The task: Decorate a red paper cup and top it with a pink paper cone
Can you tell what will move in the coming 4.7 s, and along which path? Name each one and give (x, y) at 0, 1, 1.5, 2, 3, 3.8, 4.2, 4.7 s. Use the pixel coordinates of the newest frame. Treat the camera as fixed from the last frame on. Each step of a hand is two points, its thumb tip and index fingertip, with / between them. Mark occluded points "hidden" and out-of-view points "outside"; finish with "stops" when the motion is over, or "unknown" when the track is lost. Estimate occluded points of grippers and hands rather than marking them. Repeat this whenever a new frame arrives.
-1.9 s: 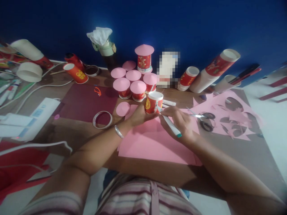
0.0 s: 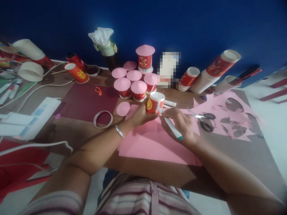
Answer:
left hand: (163, 115)/(158, 105) (163, 116)/(157, 102) (164, 118)/(158, 105) (163, 117)/(157, 104) (163, 117)/(157, 101) (157, 112)/(156, 105) (159, 112)/(158, 106) (158, 115)/(158, 108)

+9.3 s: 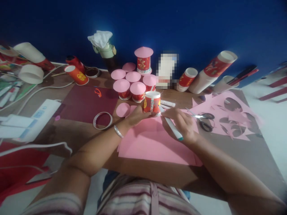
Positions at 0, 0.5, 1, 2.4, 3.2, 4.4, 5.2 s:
white marker with teal end: (173, 127) (168, 127) (166, 126) (166, 127) (165, 126) stops
left hand: (157, 113)/(157, 105) (159, 118)/(160, 106) (160, 116)/(159, 104) (161, 117)/(158, 105) stops
right hand: (164, 118)/(162, 116) (162, 119)/(157, 116) (162, 118)/(156, 116) stops

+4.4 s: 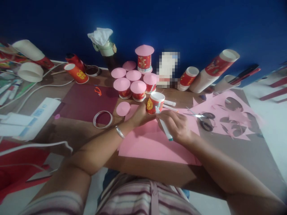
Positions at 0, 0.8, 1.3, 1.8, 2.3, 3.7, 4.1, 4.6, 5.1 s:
red paper cup with gold emblem: (156, 103) (155, 103) (154, 102) (155, 103) (156, 103) (155, 103) (154, 103) (152, 100) (151, 100)
left hand: (163, 116)/(155, 104) (163, 115)/(155, 102) (162, 113)/(154, 101) (162, 115)/(155, 102) (162, 115)/(155, 103) (162, 114)/(153, 105) (161, 115)/(154, 102) (157, 111)/(154, 102) (156, 110)/(156, 103)

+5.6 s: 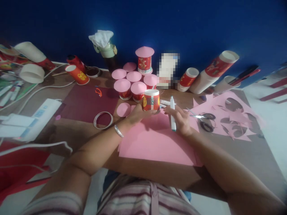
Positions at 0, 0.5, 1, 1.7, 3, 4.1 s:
red paper cup with gold emblem: (151, 100) (153, 101) (153, 104) (157, 104) (151, 106) (153, 107)
white marker with teal end: (173, 114) (169, 109) (173, 105) (172, 107) (169, 109) (167, 110)
left hand: (159, 111)/(157, 104) (160, 111)/(158, 101) (160, 114)/(158, 103) (162, 114)/(159, 102) (150, 105)/(157, 101) (147, 101)/(156, 98)
right hand: (169, 113)/(163, 111) (164, 110)/(162, 107) (168, 105)/(167, 101) (165, 109)/(166, 104) (163, 112)/(163, 105) (162, 118)/(161, 108)

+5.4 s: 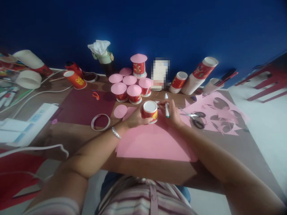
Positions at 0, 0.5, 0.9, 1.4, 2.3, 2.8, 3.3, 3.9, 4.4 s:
red paper cup with gold emblem: (150, 112) (152, 118) stops
white marker with teal end: (167, 106) (166, 104) (158, 106) (160, 103) (169, 101) (163, 103) (159, 103) (157, 107) (159, 108)
small teal-tipped marker cap: hidden (156, 105) (156, 105) (152, 102) (150, 99) (151, 102) (146, 101) (147, 105) (152, 105)
left hand: (155, 120)/(156, 106) (147, 106)/(151, 105) (149, 108)/(148, 106) (151, 107)/(150, 102) (150, 104)/(148, 102) (151, 106)/(149, 105) (149, 105)/(147, 103) (150, 109)/(152, 106) (146, 107)/(149, 107)
right hand: (161, 106)/(162, 105) (162, 106)/(160, 104) (154, 108)/(153, 105) (155, 105)/(154, 103) (163, 97)/(164, 102) (158, 99)/(160, 104) (163, 98)/(165, 102) (159, 106)/(158, 106) (163, 107)/(163, 110)

